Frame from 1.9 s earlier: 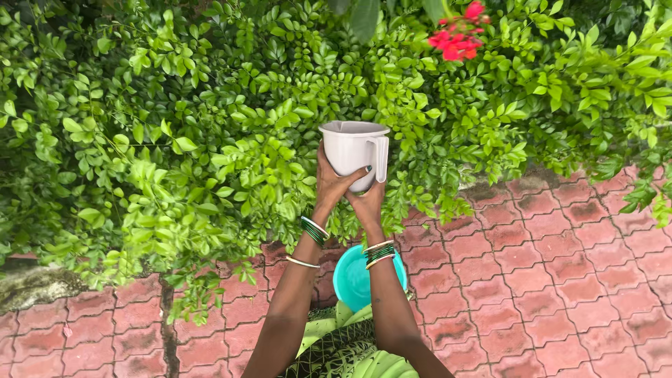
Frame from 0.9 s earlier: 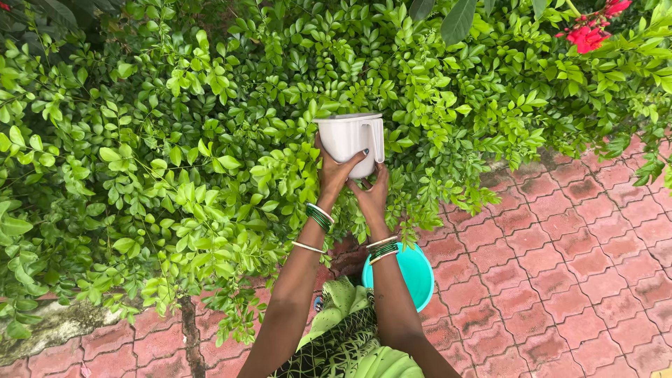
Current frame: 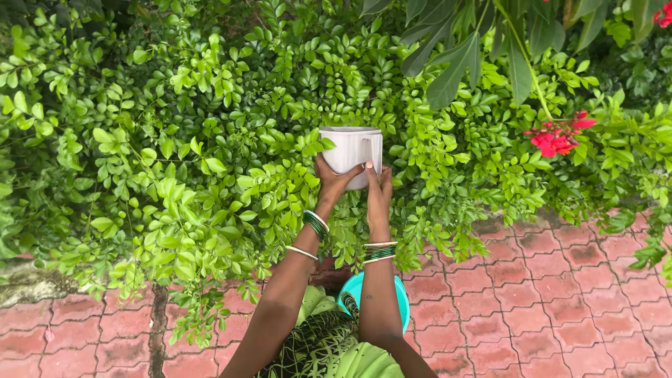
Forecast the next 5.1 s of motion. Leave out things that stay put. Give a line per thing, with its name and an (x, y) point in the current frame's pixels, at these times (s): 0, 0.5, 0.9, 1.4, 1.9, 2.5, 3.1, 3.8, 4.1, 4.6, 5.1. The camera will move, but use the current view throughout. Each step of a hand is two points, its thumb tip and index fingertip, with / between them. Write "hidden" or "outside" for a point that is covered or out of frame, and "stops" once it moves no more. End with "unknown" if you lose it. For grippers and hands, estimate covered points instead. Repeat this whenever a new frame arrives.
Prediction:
pale gray plastic mug: (352, 155) (255, 164) (252, 161) (310, 160) (311, 162) (278, 167) (315, 164) (299, 167) (272, 162) (294, 135) (371, 138)
left hand: (363, 167)/(324, 146) (271, 179)/(222, 158) (264, 176)/(217, 149) (317, 175)/(276, 143) (318, 176)/(278, 144) (290, 180)/(248, 152) (324, 177)/(281, 149) (293, 178)/(267, 158) (254, 160)/(253, 156) (284, 130)/(274, 127) (365, 128)/(346, 129)
right hand: (370, 166)/(372, 164) (281, 169)/(277, 175) (274, 172)/(270, 173) (323, 175)/(327, 168) (328, 175)/(334, 166) (302, 178)/(294, 178) (337, 179)/(328, 173) (319, 176)/(332, 173) (297, 169)/(300, 162) (293, 160)/(319, 144) (363, 156)/(403, 139)

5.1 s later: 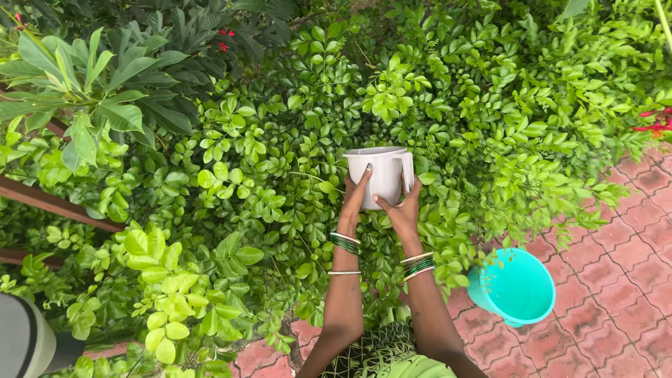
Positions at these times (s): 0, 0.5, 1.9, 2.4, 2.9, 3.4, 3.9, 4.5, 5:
pale gray plastic mug: (377, 176) (336, 171) (358, 196) (261, 239) (247, 246) (353, 216) (312, 220) (269, 238) (281, 251)
left hand: (368, 169)/(351, 170) (328, 167)/(313, 166) (352, 191)/(333, 184) (252, 236)/(239, 230) (246, 252)/(214, 241) (350, 226)/(318, 206) (312, 224)/(281, 208) (267, 241)/(240, 226) (281, 253)/(248, 241)
right hand: (372, 198)/(409, 172) (336, 197)/(372, 164) (354, 220)/(397, 195) (261, 270)/(294, 230) (253, 274)/(284, 231) (360, 231)/(389, 210) (318, 239)/(348, 212) (272, 264)/(303, 230) (285, 273)/(313, 242)

